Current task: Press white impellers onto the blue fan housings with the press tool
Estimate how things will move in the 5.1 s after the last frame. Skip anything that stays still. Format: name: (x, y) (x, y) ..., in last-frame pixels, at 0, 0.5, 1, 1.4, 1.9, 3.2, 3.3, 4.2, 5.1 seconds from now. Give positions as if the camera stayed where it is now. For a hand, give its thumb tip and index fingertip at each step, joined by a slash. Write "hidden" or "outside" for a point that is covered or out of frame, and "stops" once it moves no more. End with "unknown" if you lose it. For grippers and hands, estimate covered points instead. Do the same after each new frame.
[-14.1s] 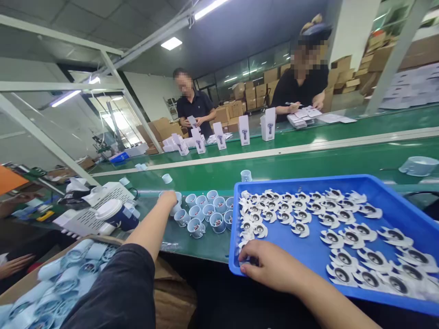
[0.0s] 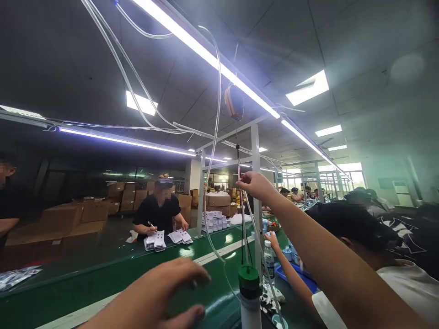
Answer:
white cylindrical tool with green cap: (250, 297) (247, 305) (242, 305) (245, 307) (244, 298) (269, 242) (253, 241) (206, 322) (237, 314)
left hand: (206, 288)/(214, 275) (238, 191)/(235, 181) (242, 188)/(242, 185) (230, 187)/(230, 190) (228, 187)/(232, 191) (226, 192)/(229, 188) (225, 189)/(228, 186) (231, 176)/(233, 175) (237, 174)/(239, 176)
right hand: (236, 182)/(241, 184) (238, 187)/(239, 188) (237, 185)/(239, 189) (244, 186)/(244, 189) (237, 193)/(244, 197) (258, 237)/(270, 231) (246, 234)/(251, 230) (259, 271)/(251, 251) (245, 175)/(246, 180)

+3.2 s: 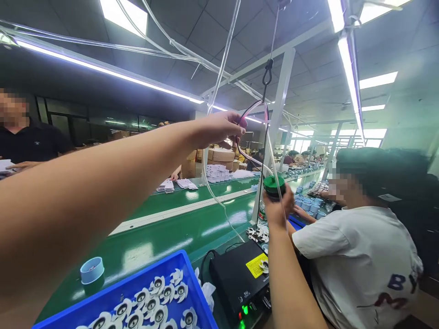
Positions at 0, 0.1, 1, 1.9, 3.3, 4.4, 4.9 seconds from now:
white cylindrical tool with green cap: (275, 194) (258, 191) (211, 251) (240, 248) (230, 256) (258, 252) (234, 250)
clear air tube with black cord: (257, 104) (256, 102) (257, 105) (266, 108) (268, 114) stops
left hand: (241, 135)/(245, 130) (239, 132)/(245, 127) (250, 113)/(252, 114) (258, 112)/(260, 117) (266, 113)/(269, 111) (265, 121)/(273, 122) (264, 114)/(268, 118)
right hand: (264, 188)/(278, 184) (252, 185)/(257, 182) (274, 221)/(266, 201) (269, 114)/(268, 122) (266, 118)/(261, 123) (271, 122)/(261, 130) (273, 123)/(264, 131)

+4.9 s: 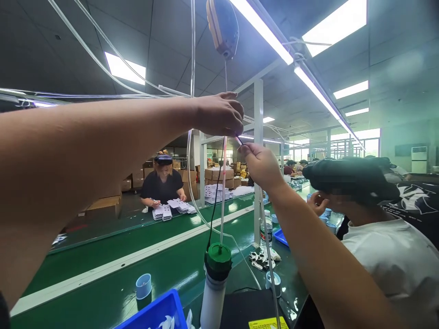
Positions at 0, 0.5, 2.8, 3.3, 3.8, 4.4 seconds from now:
white cylindrical tool with green cap: (215, 286) (247, 277) (216, 243) (209, 263) (219, 274) (230, 265)
clear air tube with black cord: (237, 139) (243, 133) (239, 113) (235, 127) (236, 128) (239, 131)
left hand: (233, 138)/(236, 141) (236, 129)/(243, 129) (229, 100)/(235, 105) (225, 119)/(229, 124) (221, 134)/(231, 130) (240, 137)/(239, 140)
right hand: (241, 145)/(236, 153) (248, 146)/(243, 153) (240, 129)/(235, 137) (240, 145)/(233, 150) (243, 140)/(236, 145) (242, 138)/(236, 148)

